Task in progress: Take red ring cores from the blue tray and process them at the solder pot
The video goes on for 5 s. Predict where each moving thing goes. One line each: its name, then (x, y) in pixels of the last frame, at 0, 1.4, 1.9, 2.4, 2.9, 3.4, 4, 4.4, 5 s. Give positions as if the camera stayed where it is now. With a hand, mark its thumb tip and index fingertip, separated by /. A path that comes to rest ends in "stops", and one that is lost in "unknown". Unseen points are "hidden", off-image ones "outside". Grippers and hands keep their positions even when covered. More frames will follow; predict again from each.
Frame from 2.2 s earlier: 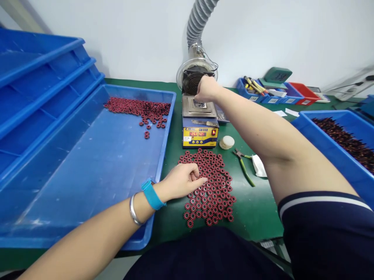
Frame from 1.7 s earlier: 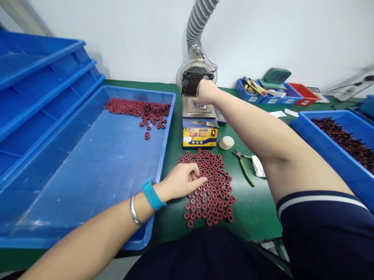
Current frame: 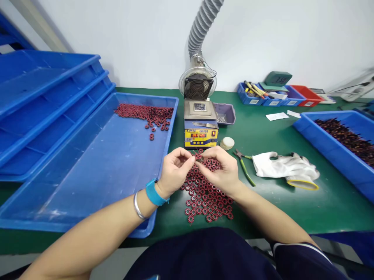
red ring core: (197, 157) (198, 159) (198, 159) (217, 113) (206, 102) (205, 105) (206, 106) (197, 156) (145, 141)
left hand: (198, 158)/(192, 160) (194, 159)/(190, 163) (195, 161)/(192, 168) (198, 163)/(196, 161) (201, 166)/(197, 166) (201, 167)/(197, 167) (203, 164)/(197, 159) (204, 160)/(196, 159) (148, 145)/(143, 143)
right hand: (198, 162)/(202, 161) (201, 161)/(205, 161) (200, 163)/(204, 162) (218, 114)/(218, 114) (207, 103)/(209, 104) (205, 105)/(207, 105) (204, 107)/(208, 109) (199, 162)/(196, 161) (235, 184)/(235, 179)

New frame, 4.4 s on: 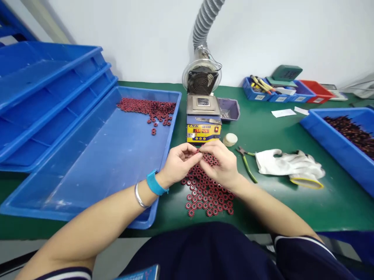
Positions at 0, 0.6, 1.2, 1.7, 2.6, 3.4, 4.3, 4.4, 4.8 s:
red ring core: (199, 151) (147, 135) stops
red ring core: hidden (233, 182) (234, 173) (211, 172) (219, 161) (203, 156) (211, 91) (208, 90) (201, 93)
left hand: (206, 156)/(198, 154) (150, 140)/(145, 138) (188, 145)/(183, 135) (221, 186)/(205, 175) (200, 150)/(198, 160) (200, 155)/(198, 155) (206, 162)/(202, 160) (206, 163)/(202, 161) (206, 166)/(202, 163)
right hand: (201, 157)/(198, 156) (237, 181)/(236, 176) (233, 175)/(233, 172) (214, 178)/(211, 173) (216, 167)/(220, 160) (205, 152)/(204, 153) (215, 94)/(212, 91) (213, 92)/(209, 90) (205, 95)/(201, 93)

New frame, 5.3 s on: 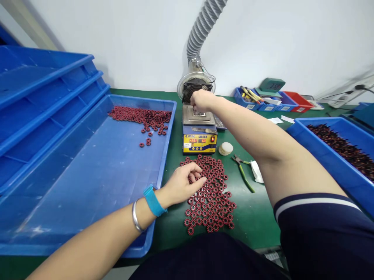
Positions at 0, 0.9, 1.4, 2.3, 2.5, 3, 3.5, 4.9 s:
red ring core: (195, 110) (197, 162) (131, 149) (137, 147) stops
red ring core: hidden hidden (229, 178) (200, 176) (204, 181) (210, 155) (202, 103) (201, 104)
left hand: (206, 180)/(201, 177) (202, 163)/(194, 162) (134, 149)/(129, 150) (215, 189)/(201, 186) (209, 184)/(196, 192) (198, 171)/(189, 176) (200, 178)/(192, 179) (201, 179)/(194, 180)
right hand: (196, 108)/(193, 106) (199, 167)/(197, 165) (234, 181)/(232, 176) (210, 188)/(205, 181) (210, 191)/(208, 183) (217, 162)/(212, 157) (201, 104)/(205, 102) (201, 106)/(200, 103)

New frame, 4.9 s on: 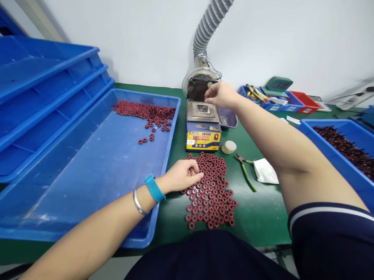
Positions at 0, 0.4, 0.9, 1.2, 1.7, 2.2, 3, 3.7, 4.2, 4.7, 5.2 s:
red ring core: (206, 101) (205, 103) (203, 109) (202, 110) (198, 127) (206, 112) (204, 114) (191, 150) (192, 149) (192, 151) (197, 153)
left hand: (203, 175)/(196, 177) (203, 175)/(196, 176) (203, 176)/(196, 176) (203, 176)/(196, 177) (193, 153)/(188, 145) (194, 155)/(188, 146) (194, 155)/(190, 148) (191, 154)/(189, 150) (195, 151)/(190, 156) (193, 152)/(191, 154) (196, 156)/(187, 149)
right hand: (206, 102)/(205, 100) (205, 105)/(207, 102) (206, 110)/(203, 107) (206, 110)/(204, 107) (197, 127)/(199, 126) (206, 116)/(208, 115) (203, 114)/(206, 116) (196, 156)/(194, 151) (200, 152)/(198, 147) (197, 158)/(195, 154) (200, 155)/(199, 151)

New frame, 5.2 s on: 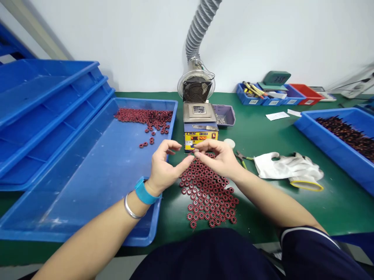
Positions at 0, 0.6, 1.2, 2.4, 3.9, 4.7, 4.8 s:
red ring core: (195, 153) (212, 104) (204, 105) (191, 164) (145, 144) stops
red ring core: hidden hidden hidden hidden (237, 198) (213, 176) (211, 176)
left hand: (191, 156)/(182, 149) (199, 162)/(194, 164) (200, 165)/(195, 167) (204, 170)/(183, 170) (148, 142)/(138, 140) (218, 186)/(211, 179) (215, 182)/(208, 178)
right hand: (195, 155)/(194, 150) (213, 107)/(212, 108) (205, 106)/(205, 107) (197, 169)/(193, 167) (240, 207)/(238, 198) (218, 182)/(217, 177) (215, 182)/(213, 177)

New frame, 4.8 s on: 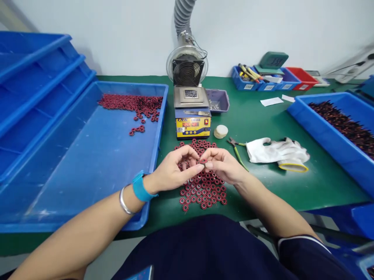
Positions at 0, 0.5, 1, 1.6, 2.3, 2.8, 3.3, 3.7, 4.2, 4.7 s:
red ring core: (203, 163) (202, 166) (202, 84) (192, 90) (190, 83) (188, 143) (175, 133) (122, 138) (124, 136) (124, 136)
red ring core: hidden hidden hidden hidden hidden hidden hidden (223, 174) (221, 162) (197, 160)
left hand: (205, 167)/(198, 163) (193, 154)/(189, 163) (199, 169)/(194, 167) (197, 170)/(193, 169) (197, 167)/(193, 165) (195, 153)/(187, 146) (177, 134)/(171, 133) (125, 133)/(118, 140) (180, 143)/(173, 137) (201, 158)/(184, 171)
right hand: (204, 167)/(203, 162) (204, 170)/(200, 166) (202, 85)/(203, 86) (194, 88)/(195, 81) (193, 83)/(195, 84) (190, 148)/(187, 144) (208, 153)/(206, 149) (228, 179)/(226, 173) (223, 168)/(222, 162) (196, 170)/(194, 163)

